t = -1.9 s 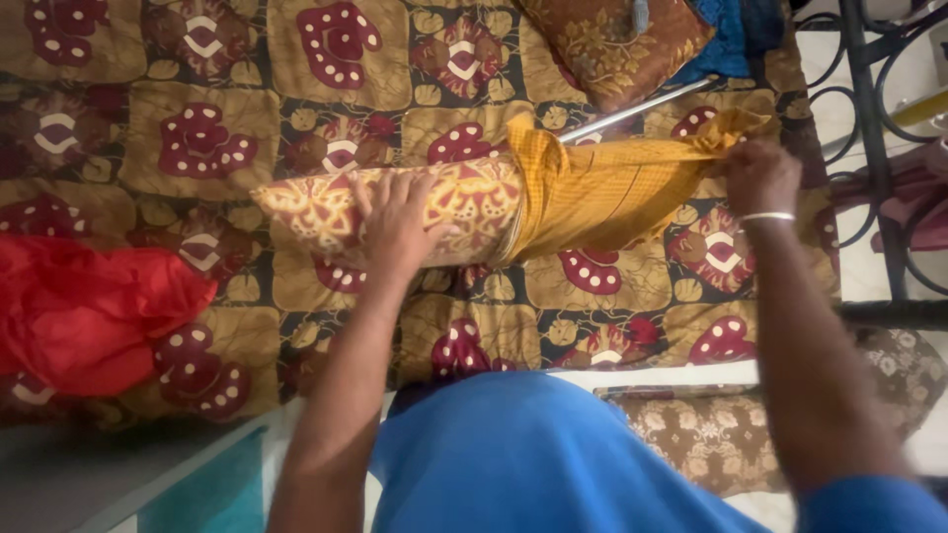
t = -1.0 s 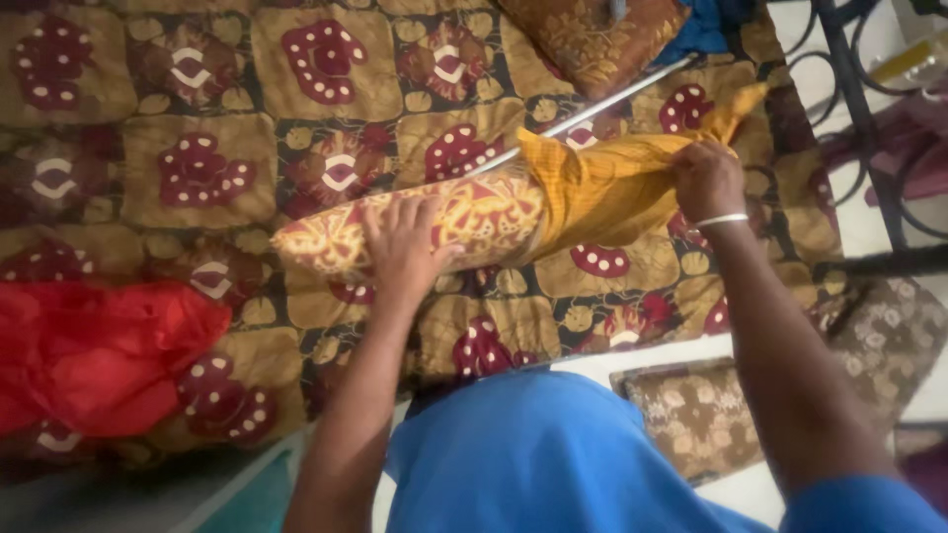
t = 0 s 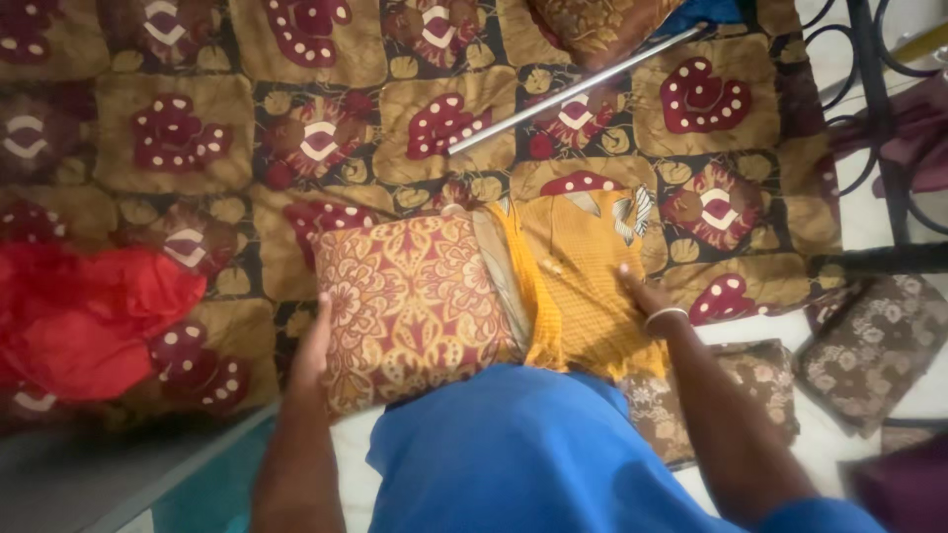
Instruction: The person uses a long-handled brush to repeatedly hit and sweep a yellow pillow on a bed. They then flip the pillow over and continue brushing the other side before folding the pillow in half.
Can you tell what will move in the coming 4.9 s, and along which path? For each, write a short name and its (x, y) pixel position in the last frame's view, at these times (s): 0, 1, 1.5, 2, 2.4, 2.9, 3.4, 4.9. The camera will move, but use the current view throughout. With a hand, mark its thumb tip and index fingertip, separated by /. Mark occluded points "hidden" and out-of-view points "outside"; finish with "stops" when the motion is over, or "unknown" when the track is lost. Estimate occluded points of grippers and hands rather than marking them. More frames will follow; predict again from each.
red and yellow floral pillow: (467, 303) (454, 238) (464, 242) (471, 253) (471, 255) (477, 257) (470, 285) (489, 249)
yellow pillowcase: (581, 281) (612, 205) (611, 202) (612, 221) (607, 226) (625, 223) (619, 253) (645, 209)
left hand: (328, 291)/(341, 299) (253, 279)/(259, 266) (383, 220)/(359, 223) (510, 233)/(470, 196) (500, 218)/(484, 208) (473, 218)/(461, 227) (402, 262)/(395, 263) (310, 250)/(308, 239)
right hand: (622, 269)/(630, 285) (660, 227)/(662, 231) (733, 175)/(709, 170) (602, 179)/(619, 169) (619, 166)/(643, 189) (724, 147)/(723, 157) (688, 202)/(688, 217) (705, 210)/(701, 194)

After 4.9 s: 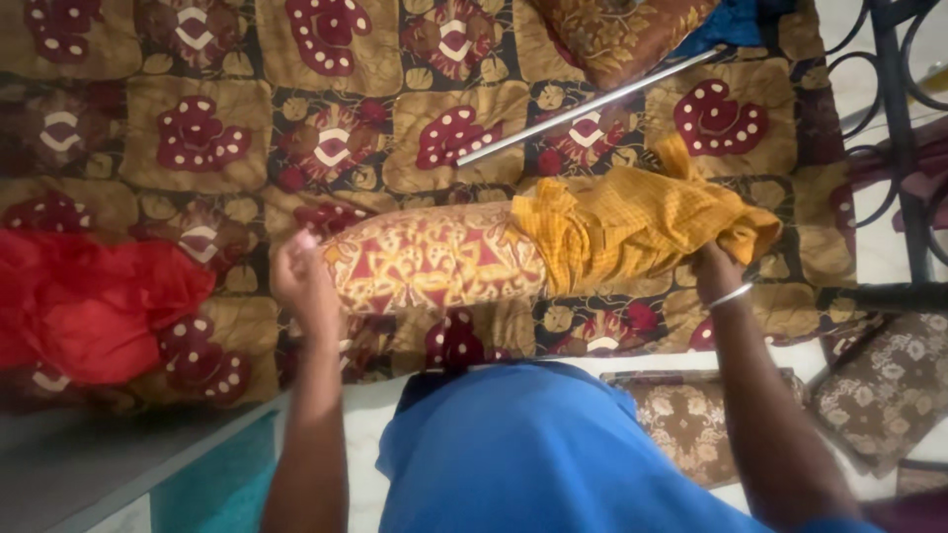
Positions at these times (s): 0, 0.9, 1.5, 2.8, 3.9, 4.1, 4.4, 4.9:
red and yellow floral pillow: (481, 255) (457, 230) (457, 227) (459, 219) (485, 317) (471, 291) (465, 249) (468, 267)
yellow pillowcase: (640, 225) (603, 193) (634, 198) (625, 180) (618, 300) (620, 273) (649, 202) (625, 227)
left hand: (306, 247)/(305, 236) (490, 242)/(459, 183) (486, 251)/(459, 183) (482, 242)/(452, 180) (340, 312)/(341, 324) (318, 313)/(325, 315) (259, 306)/(269, 282) (318, 263)/(313, 264)
right hand: (699, 228)/(696, 212) (568, 179)/(595, 154) (666, 162)/(688, 175) (622, 140)/(635, 144) (618, 260)/(628, 262) (636, 245)/(654, 237) (662, 266)/(666, 240) (697, 238)/(690, 236)

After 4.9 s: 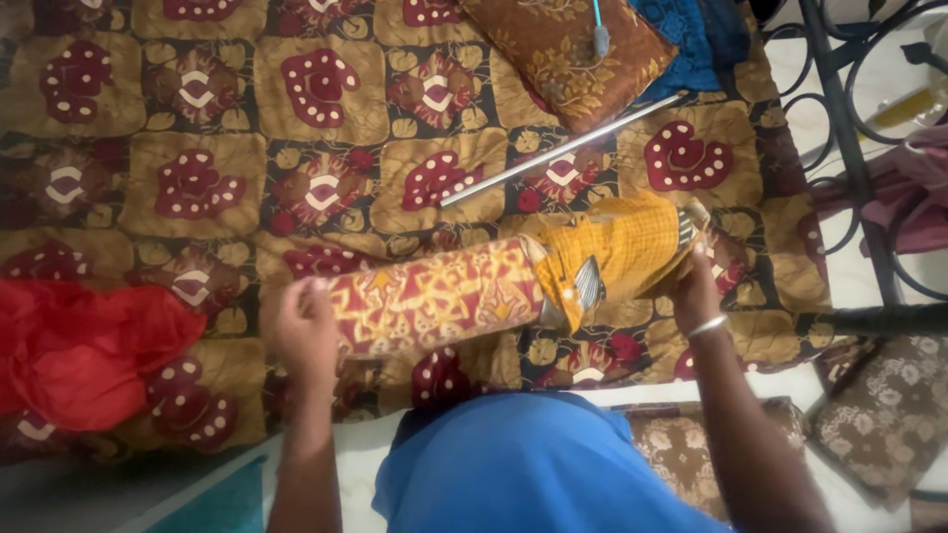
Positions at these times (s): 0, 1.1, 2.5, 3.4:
red and yellow floral pillow: (462, 289) (450, 291) (470, 271) (477, 283)
yellow pillowcase: (615, 252) (605, 263) (643, 296) (671, 260)
left hand: (318, 283)/(314, 285) (494, 274)/(463, 253) (446, 238)/(425, 245) (494, 270)/(468, 256)
right hand: (684, 262)/(678, 259) (617, 213)/(639, 239) (702, 308)/(707, 314) (460, 293)/(443, 253)

